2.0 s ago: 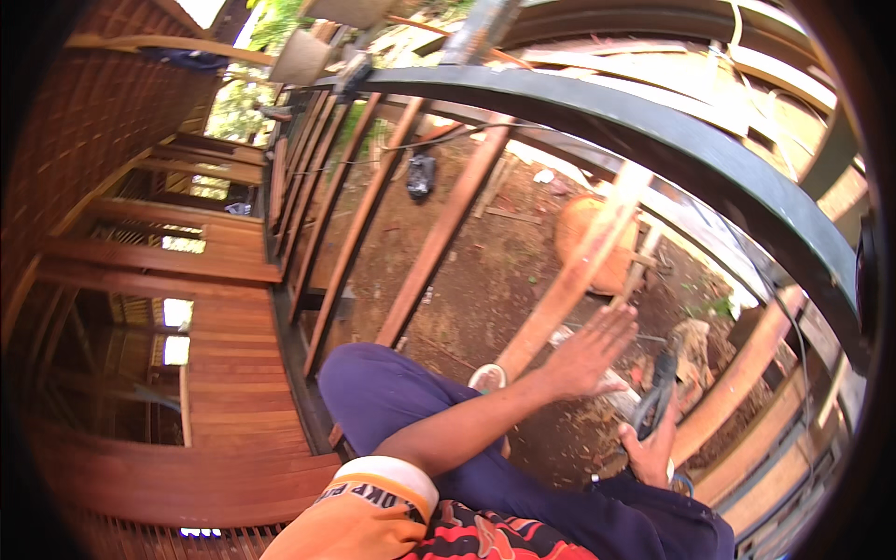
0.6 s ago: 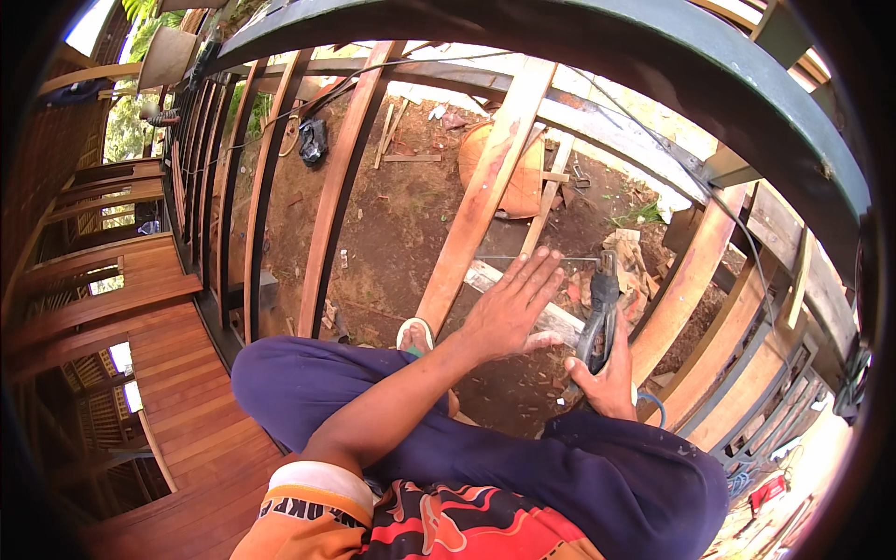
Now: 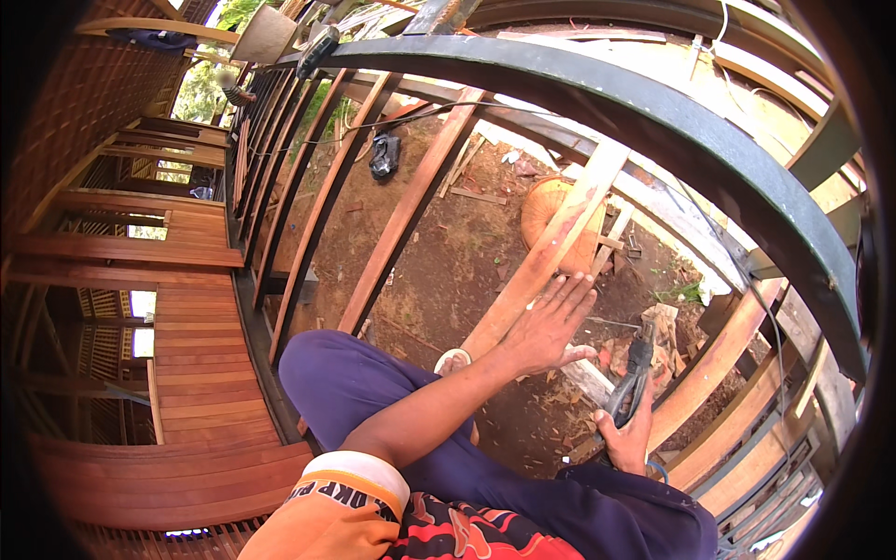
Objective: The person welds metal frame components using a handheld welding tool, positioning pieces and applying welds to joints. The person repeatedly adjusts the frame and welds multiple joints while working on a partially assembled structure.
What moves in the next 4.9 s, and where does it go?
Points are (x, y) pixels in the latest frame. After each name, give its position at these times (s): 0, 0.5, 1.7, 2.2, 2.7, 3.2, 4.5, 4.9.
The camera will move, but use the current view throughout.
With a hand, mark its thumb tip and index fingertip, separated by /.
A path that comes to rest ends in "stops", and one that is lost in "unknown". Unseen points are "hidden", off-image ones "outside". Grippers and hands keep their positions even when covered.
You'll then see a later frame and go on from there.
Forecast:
left hand: (592, 354)/(591, 289) (589, 354)/(589, 291) (590, 376)/(596, 310) (590, 356)/(593, 292) (592, 354)/(594, 292) (592, 369)/(597, 303) (586, 374)/(593, 309) (588, 361)/(590, 296)

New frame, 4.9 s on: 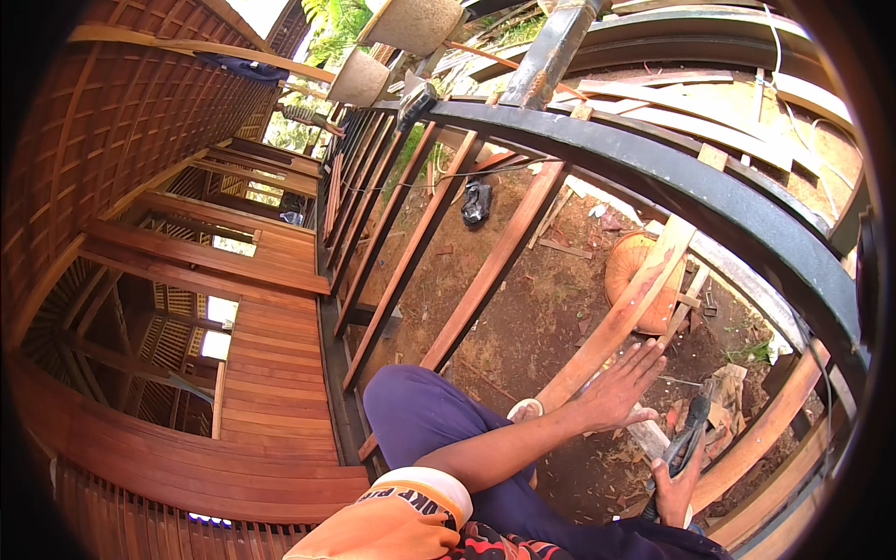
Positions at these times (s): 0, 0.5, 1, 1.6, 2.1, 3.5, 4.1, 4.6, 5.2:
black welding electrode holder with rod: (692, 428) (705, 424) (690, 424) (685, 416) (682, 417) (688, 422) (686, 419) (747, 435) (765, 455)
left hand: (653, 417)/(662, 354) (645, 467)/(670, 407) (649, 447)/(668, 384) (649, 398)/(656, 346) (650, 399)/(656, 346) (648, 447)/(669, 386) (649, 400)/(652, 342) (645, 463)/(671, 416) (637, 463)/(653, 428)
right hand: (658, 464)/(699, 425) (664, 459)/(711, 426) (650, 463)/(699, 424) (644, 453)/(688, 420) (643, 452)/(687, 418) (648, 458)/(702, 418) (649, 456)/(694, 416) (707, 460)/(755, 437) (727, 478)/(775, 453)

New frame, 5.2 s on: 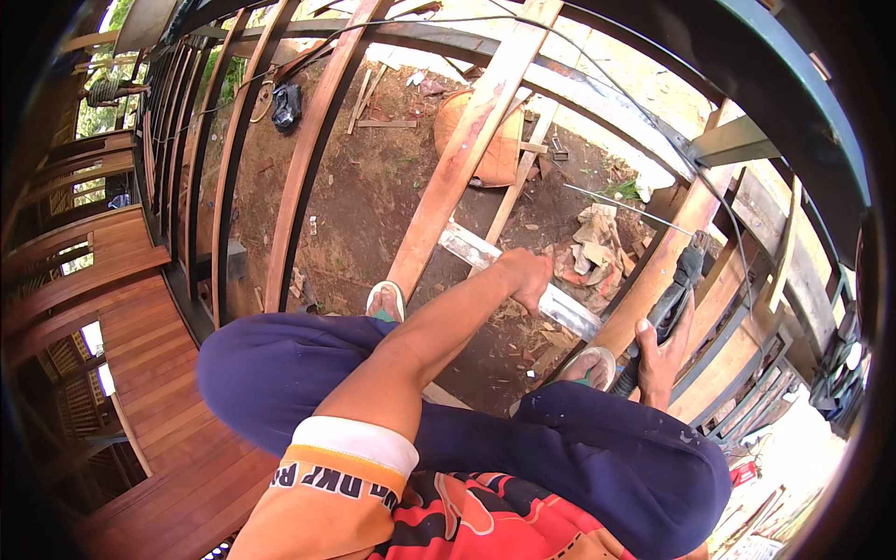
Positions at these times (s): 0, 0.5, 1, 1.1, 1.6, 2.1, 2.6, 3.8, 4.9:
black welding electrode holder with rod: (678, 290) (703, 310) (603, 273) (585, 265) (561, 273) (556, 266) (554, 265) (653, 348) (638, 335)
left hand: (528, 319)/(532, 279) (536, 329)/(542, 289) (539, 383)/(568, 353) (538, 372)/(574, 326) (518, 340)/(548, 286) (514, 313)/(538, 241) (519, 286)/(538, 218) (534, 303)/(546, 290) (546, 308)/(556, 296)
right hand: (642, 319)/(688, 288) (655, 361)/(723, 302) (560, 318)/(618, 275) (544, 322)/(601, 269) (523, 324)/(578, 268) (521, 316)/(569, 260) (522, 310)/(563, 261) (601, 421)/(683, 334) (593, 405)/(671, 324)

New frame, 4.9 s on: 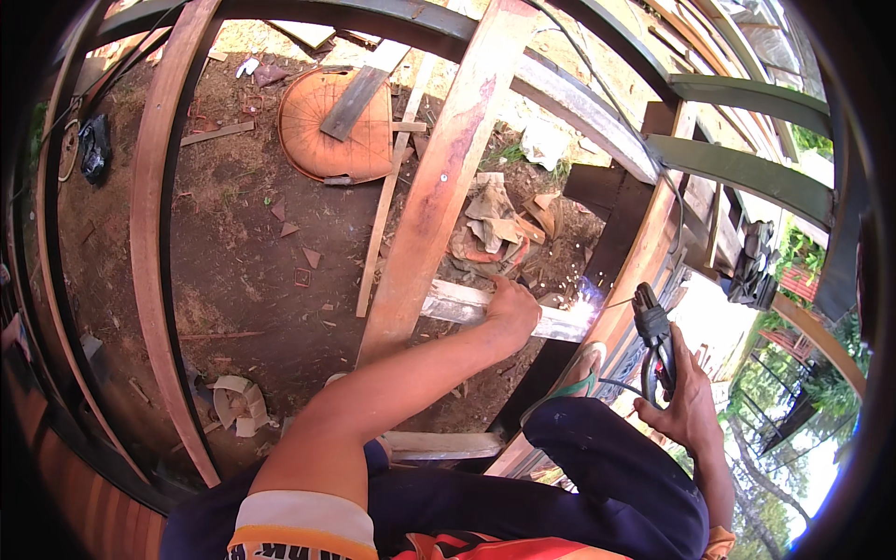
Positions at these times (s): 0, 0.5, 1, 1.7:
black welding electrode holder with rod: (655, 340) (651, 335) (657, 324) (688, 331)
left hand: (514, 320)/(515, 302) (517, 308)/(529, 281) (135, 302)/(117, 246) (194, 239)/(160, 228)
right hand: (643, 405)/(678, 324) (639, 396)/(673, 316) (636, 374)/(676, 324) (652, 386)/(707, 334)

